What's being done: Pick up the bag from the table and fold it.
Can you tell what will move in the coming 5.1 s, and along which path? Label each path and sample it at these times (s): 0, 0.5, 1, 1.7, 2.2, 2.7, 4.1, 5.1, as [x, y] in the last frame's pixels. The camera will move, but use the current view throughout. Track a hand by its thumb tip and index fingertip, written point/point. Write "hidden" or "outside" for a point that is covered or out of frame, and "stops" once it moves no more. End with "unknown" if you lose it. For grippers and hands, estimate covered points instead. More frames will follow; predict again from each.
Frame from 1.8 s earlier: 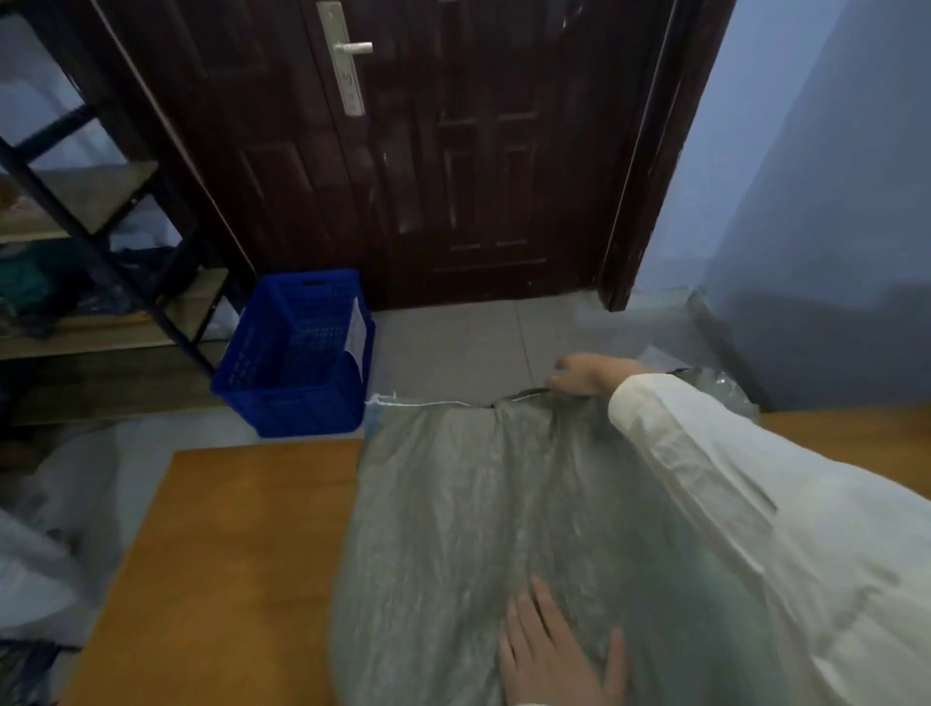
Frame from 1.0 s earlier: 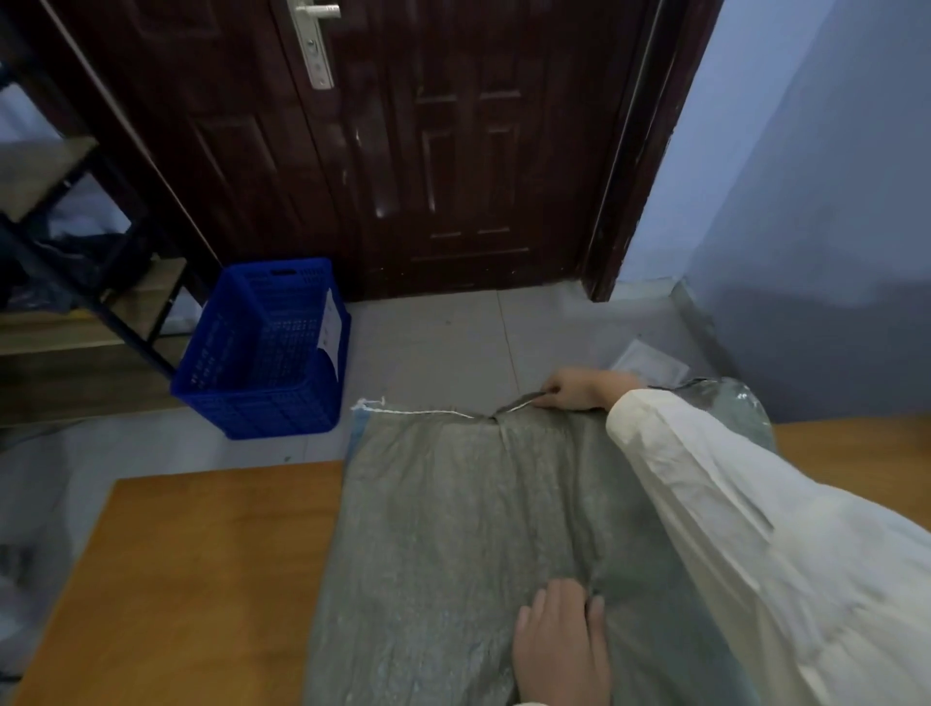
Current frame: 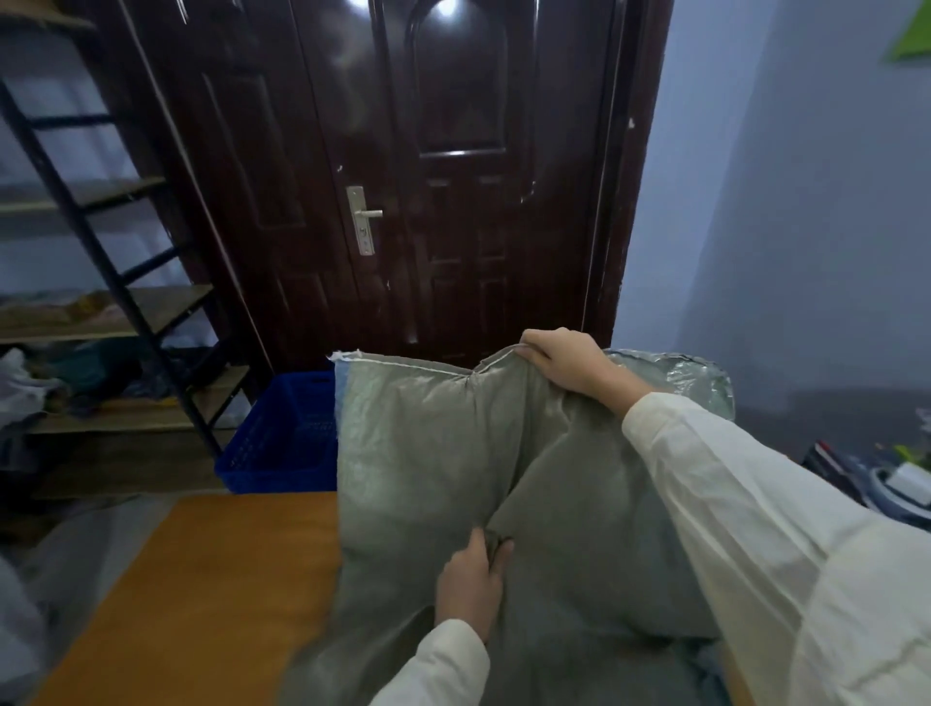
gray-green woven sack: [527, 527] [552, 504] [528, 520] [518, 545] [513, 556] [512, 514] [523, 489] [545, 531]
left hand: [505, 537]/[478, 528] [522, 517]/[500, 521] [493, 523]/[494, 543] [529, 607]/[463, 552] [486, 616]/[462, 590] [490, 543]/[473, 514] [512, 535]/[496, 510] [505, 557]/[492, 523]
right hand: [517, 345]/[529, 358] [521, 292]/[546, 302] [508, 312]/[549, 328] [516, 331]/[566, 355] [510, 369]/[525, 346] [522, 248]/[561, 252] [530, 203]/[572, 219] [629, 260]/[526, 261]

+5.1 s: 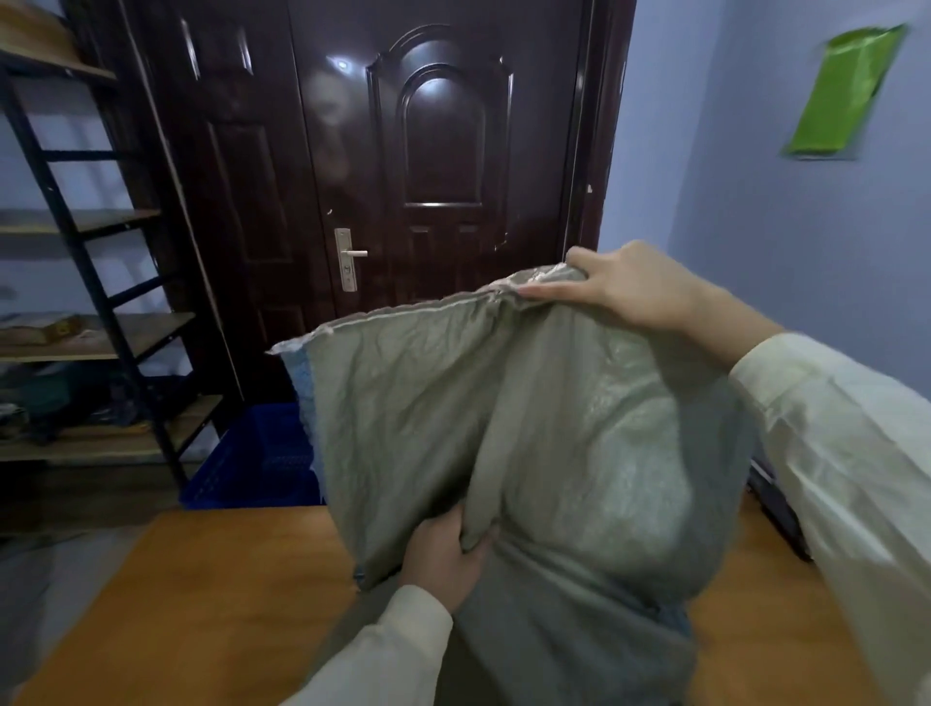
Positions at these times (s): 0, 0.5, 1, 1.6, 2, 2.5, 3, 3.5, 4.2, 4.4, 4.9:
gray-green woven sack: [531, 488] [543, 464] [544, 475] [541, 493] [542, 514] [577, 434] [594, 454] [573, 483] [580, 434] [606, 389] [598, 447]
left hand: [498, 518]/[485, 495] [506, 474]/[487, 459] [570, 591]/[480, 496] [661, 648]/[522, 554] [533, 576]/[462, 532] [483, 509]/[474, 499] [516, 523]/[483, 511] [584, 647]/[544, 622] [550, 526]/[528, 522] [560, 490]/[530, 481] [532, 545]/[517, 517]
right hand: [590, 282]/[518, 277] [585, 226]/[536, 226] [600, 220]/[537, 222] [597, 248]/[528, 249] [597, 271]/[532, 276] [642, 125]/[563, 119] [651, 157]/[585, 150] [635, 197]/[571, 199] [658, 135]/[603, 140] [693, 72]/[639, 77] [622, 273]/[607, 184]

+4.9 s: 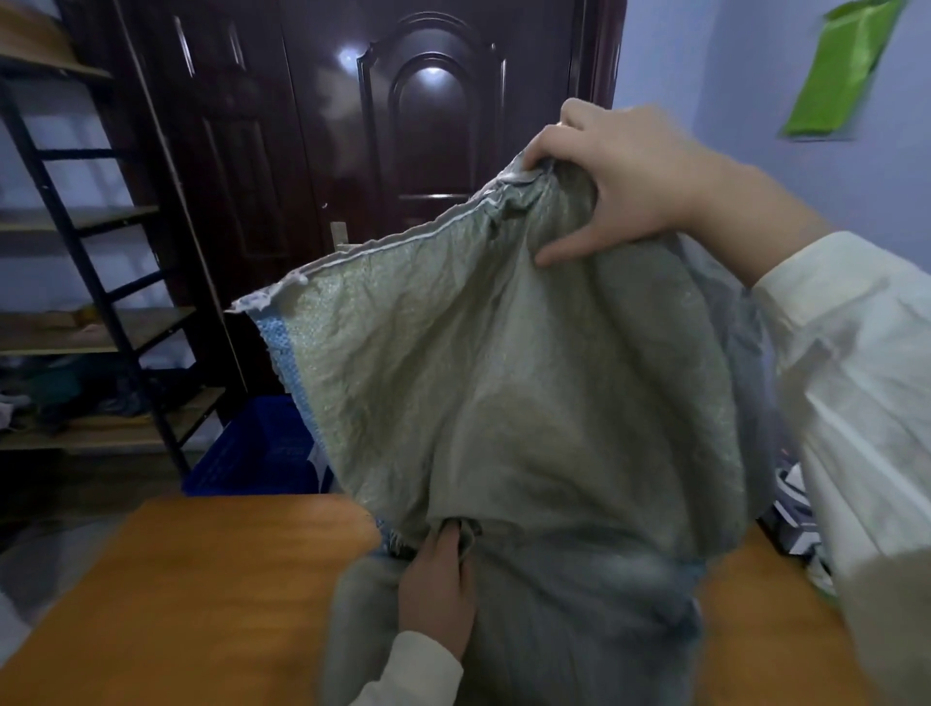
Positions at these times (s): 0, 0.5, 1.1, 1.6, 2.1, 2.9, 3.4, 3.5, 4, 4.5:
gray-green woven sack: [524, 437] [526, 464] [511, 384] [520, 393] [535, 430] [515, 333] [514, 359] [513, 377] [511, 379] [539, 360]
left hand: [467, 535]/[458, 506] [507, 571]/[440, 520] [468, 497]/[456, 438] [480, 506]/[466, 455] [468, 559]/[388, 510] [437, 505]/[417, 471] [465, 504]/[409, 461] [470, 521]/[404, 469] [412, 541]/[414, 511] [420, 490]/[420, 472]
right hand: [534, 259]/[525, 167] [578, 235]/[594, 218] [613, 104]/[585, 68] [600, 110]/[575, 79] [554, 275]/[568, 134] [571, 58]/[574, 14] [566, 88]/[548, 51] [564, 126]/[543, 92] [525, 163]/[545, 101] [621, 126]/[616, 105]

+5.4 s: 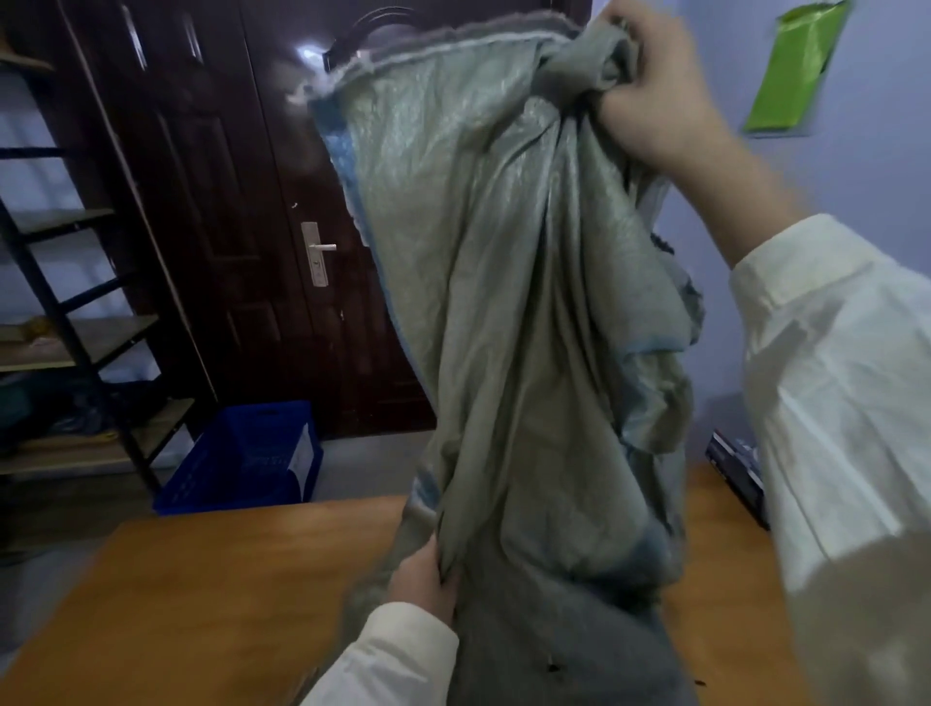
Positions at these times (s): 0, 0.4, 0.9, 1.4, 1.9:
gray-green woven sack: [538, 371] [527, 357] [527, 362] [518, 383] [526, 335]
left hand: [456, 555]/[447, 525] [427, 542]/[408, 506] [468, 517]/[440, 488] [449, 552]/[450, 530] [448, 516]/[423, 485]
right hand: [600, 74]/[586, 55] [593, 52]/[571, 26] [616, 69]/[602, 61] [549, 101]/[579, 83] [592, 39]/[597, 37]

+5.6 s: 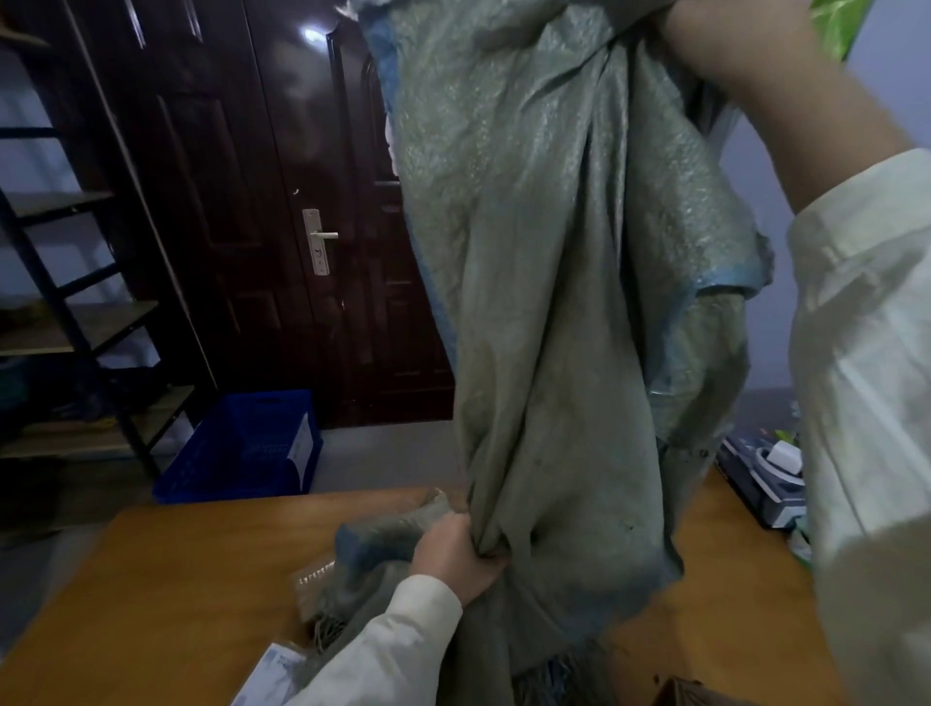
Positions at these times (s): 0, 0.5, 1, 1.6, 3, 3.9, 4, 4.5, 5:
gray-green woven sack: hidden [591, 402] [557, 357] [558, 332] [563, 345] [568, 358] [560, 349] [539, 327] [580, 363]

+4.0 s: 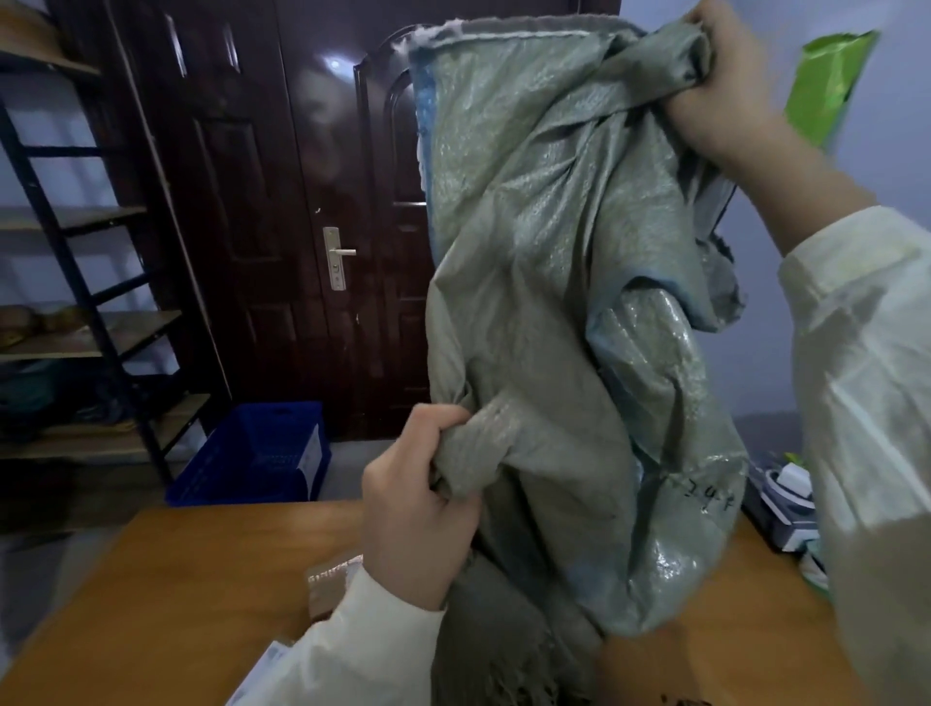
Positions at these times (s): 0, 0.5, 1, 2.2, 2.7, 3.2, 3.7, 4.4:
gray-green woven sack: [575, 357] [555, 336] [593, 370] [572, 417] [603, 439] [521, 447] [461, 413] [427, 388]
left hand: [489, 442]/[483, 426] [430, 316]/[422, 305] [478, 522]/[506, 463] [349, 268]/[373, 283] [598, 315]/[590, 253] [456, 348]/[459, 306] [413, 251]/[452, 187] [316, 144]/[282, 149]
right hand: [660, 62]/[671, 54] [721, 28]/[725, 11] [691, 84]/[726, 79] [689, 239]/[672, 249] [586, 327]/[538, 244] [677, 439]/[622, 416] [538, 357]/[502, 276] [513, 357]/[504, 278]

